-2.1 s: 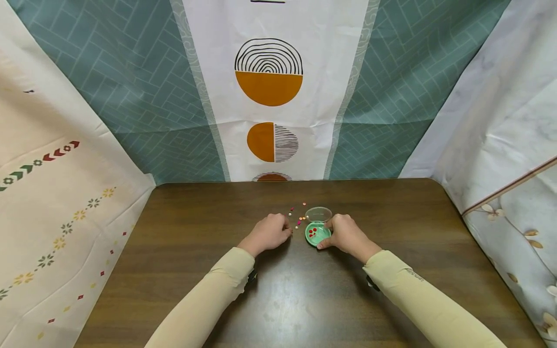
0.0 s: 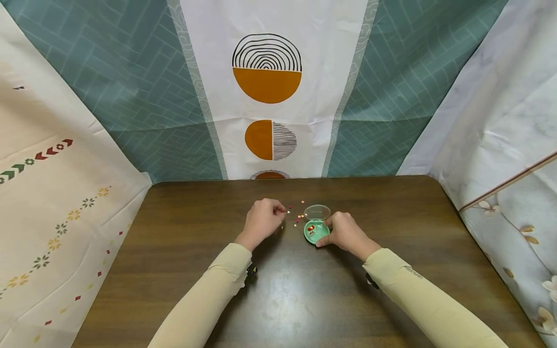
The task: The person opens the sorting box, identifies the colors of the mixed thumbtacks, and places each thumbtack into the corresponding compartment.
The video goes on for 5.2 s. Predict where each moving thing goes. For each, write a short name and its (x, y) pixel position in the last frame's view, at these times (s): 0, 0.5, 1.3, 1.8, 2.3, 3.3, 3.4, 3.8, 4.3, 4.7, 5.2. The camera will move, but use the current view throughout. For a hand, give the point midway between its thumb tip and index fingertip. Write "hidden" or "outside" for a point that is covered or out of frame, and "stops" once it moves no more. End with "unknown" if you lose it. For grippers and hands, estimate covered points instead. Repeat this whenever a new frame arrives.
green thumbtack: (282, 227) (282, 227) (281, 228) (281, 227) (279, 222) (314, 233) (315, 233) hidden hidden hidden (316, 239)
left hand: (282, 214) (275, 222) (280, 229) (279, 230) (275, 227) (309, 237) (310, 238) (314, 242) (314, 240) (314, 240) (305, 208)

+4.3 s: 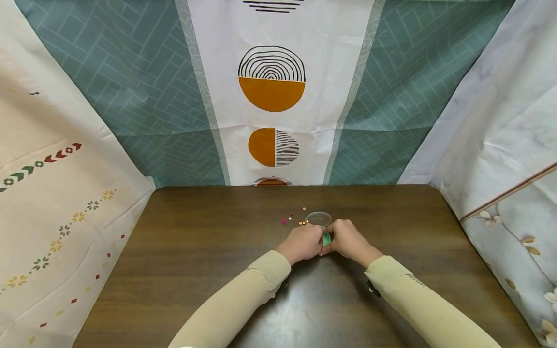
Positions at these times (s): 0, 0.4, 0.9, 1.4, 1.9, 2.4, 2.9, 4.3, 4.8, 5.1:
green thumbtack: (292, 215) (292, 215) hidden hidden hidden hidden hidden (302, 223) (299, 227) (313, 236)
left hand: (316, 246) (316, 246) (307, 214) (305, 219) (306, 222) (304, 223) (306, 224) (297, 225) (296, 229) (310, 241)

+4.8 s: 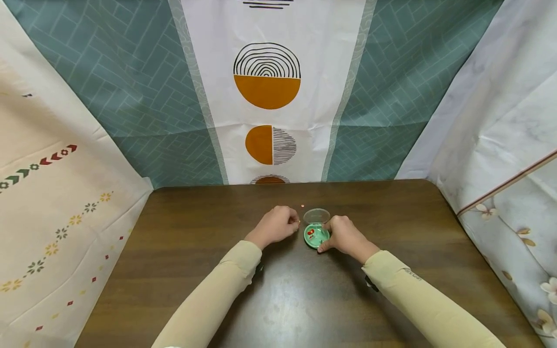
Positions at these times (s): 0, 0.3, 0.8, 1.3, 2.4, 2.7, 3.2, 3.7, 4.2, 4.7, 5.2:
green thumbtack: (298, 224) (312, 233) (318, 239) (317, 239) (319, 241) (319, 241) (319, 241) (319, 241) (319, 241) (319, 241) hidden
green thumbtack: hidden (288, 216) (288, 216) (288, 216) (288, 216) (288, 216) (288, 216) (289, 217) (288, 224) (300, 231) (316, 238)
left hand: (295, 226) (309, 238) (318, 243) (314, 243) (295, 216) (280, 205) (286, 217) (286, 218) (282, 227) (298, 233) (313, 243)

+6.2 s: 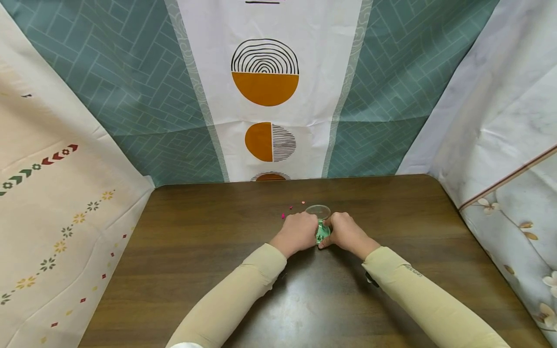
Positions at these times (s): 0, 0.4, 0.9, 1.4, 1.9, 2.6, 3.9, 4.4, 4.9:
green thumbtack: (295, 226) (295, 226) (295, 226) (295, 227) (295, 229) (295, 227) (317, 235) stops
left hand: (310, 236) (289, 208) (294, 225) (295, 225) (289, 230) (289, 227) (311, 237) (286, 212) (278, 217)

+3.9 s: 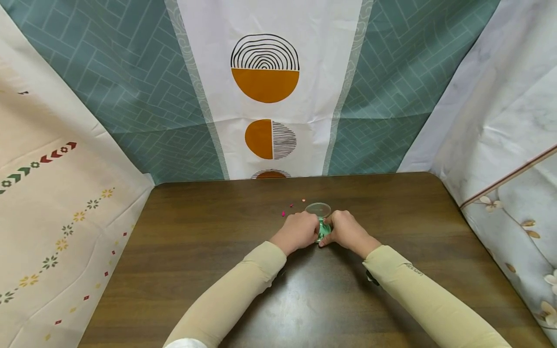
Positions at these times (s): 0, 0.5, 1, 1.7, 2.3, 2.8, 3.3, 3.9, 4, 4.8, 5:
pink thumbtack: (284, 213) (284, 213) (284, 213) (284, 213) (282, 213) (282, 214) (279, 217) (276, 218) (278, 216) (323, 223) (325, 224)
left hand: (311, 236) (287, 211) (278, 216) (283, 216) (278, 216) (278, 217) (275, 220) (272, 220) (273, 218) (317, 227) (318, 228)

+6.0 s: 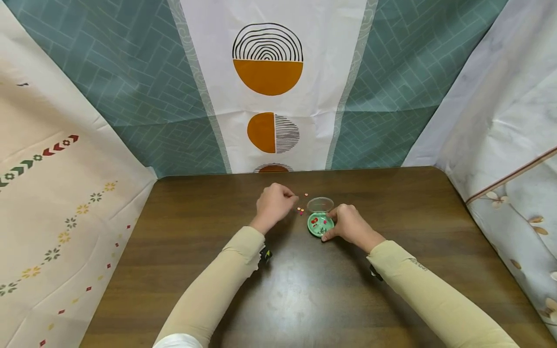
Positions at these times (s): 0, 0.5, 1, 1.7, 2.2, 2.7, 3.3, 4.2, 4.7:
pink thumbtack: (285, 212) (285, 212) (285, 212) (279, 214) (300, 209) (327, 219) stops
left hand: (295, 200) (281, 210) (284, 212) (273, 214) (295, 208) (323, 221) (322, 225) (305, 202) (290, 200)

